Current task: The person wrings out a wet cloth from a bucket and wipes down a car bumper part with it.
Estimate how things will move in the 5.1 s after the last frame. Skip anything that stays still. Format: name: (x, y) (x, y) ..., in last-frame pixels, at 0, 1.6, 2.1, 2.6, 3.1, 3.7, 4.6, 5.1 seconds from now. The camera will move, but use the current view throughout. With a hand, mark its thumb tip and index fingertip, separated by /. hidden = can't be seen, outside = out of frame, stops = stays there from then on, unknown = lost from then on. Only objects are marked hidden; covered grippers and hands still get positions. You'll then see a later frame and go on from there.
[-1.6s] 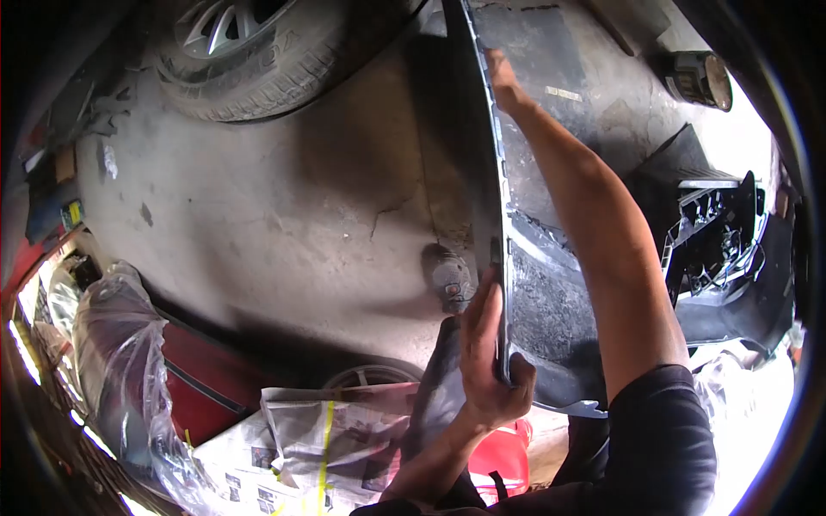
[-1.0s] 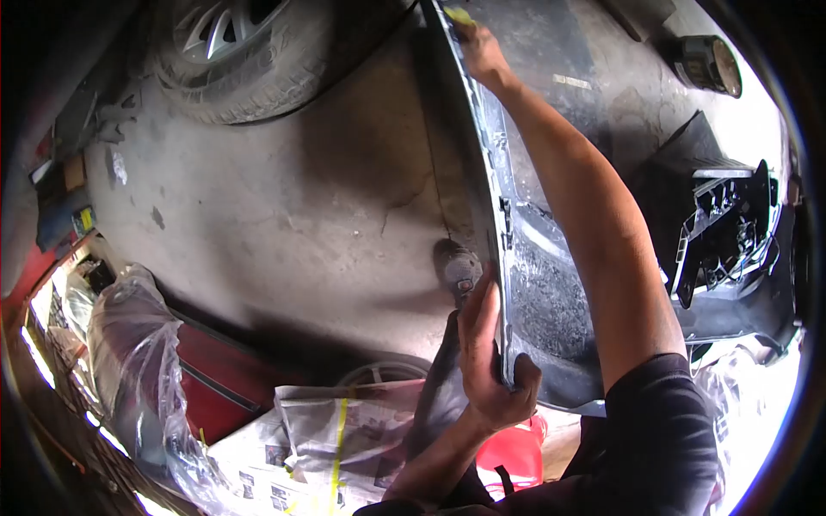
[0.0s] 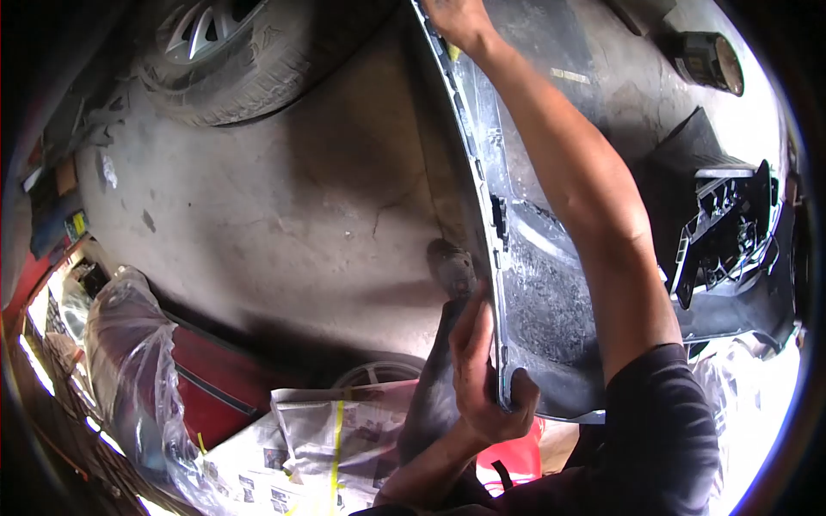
black plastic car bumper: (539, 252) (549, 295) (566, 303) (549, 296) (547, 321) (581, 314) (553, 308) (528, 272)
yellow-green cloth: (453, 50) (473, 98) (465, 61) (470, 97) (510, 154) (529, 295) (567, 319) (521, 382)
left hand: (531, 364)/(475, 303) (535, 367)/(453, 306) (540, 369)/(458, 307) (528, 376)/(464, 310) (529, 375)/(458, 310) (537, 408)/(457, 315) (480, 440)/(422, 348) (440, 419)/(419, 339)
right hand: outside (483, 117)/(463, 99) (427, 86)/(416, 47) (436, 37)/(414, 15) (496, 243)/(475, 209) (521, 379)/(508, 354) (536, 376)/(516, 348) (535, 365)/(521, 359)

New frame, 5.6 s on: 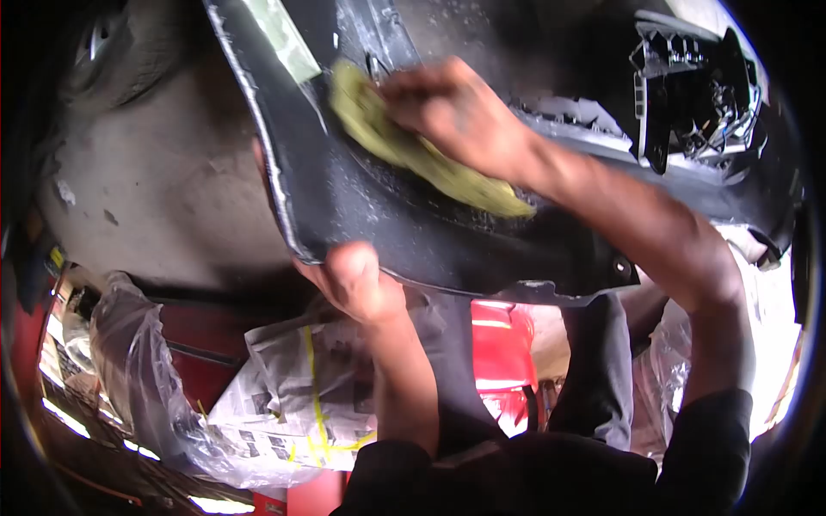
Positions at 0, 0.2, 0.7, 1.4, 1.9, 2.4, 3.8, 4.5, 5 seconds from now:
black plastic car bumper: (381, 168) (376, 152) (406, 157) (410, 144) (398, 156) (388, 170) (347, 107) (353, 105) (355, 98)
yellow-green cloth: (407, 148) (415, 142) (458, 167) (510, 130) (431, 107) (404, 90) outside (392, 20) hidden
left hand: (330, 238)/(268, 152) (352, 204)/(263, 151) (339, 218)/(287, 174) (320, 222)/(299, 168) (339, 213)/(290, 171) (321, 221)/(303, 172) (389, 214)/(294, 138) (393, 230)/(303, 161) (379, 217)/(313, 167)
right hand: (402, 141)/(390, 136) (470, 203)/(422, 186) (495, 232)/(456, 209) (490, 181)/(471, 160) (434, 184)/(396, 127) (369, 129)/(345, 80) (337, 24)/outside (368, 19)/outside outside

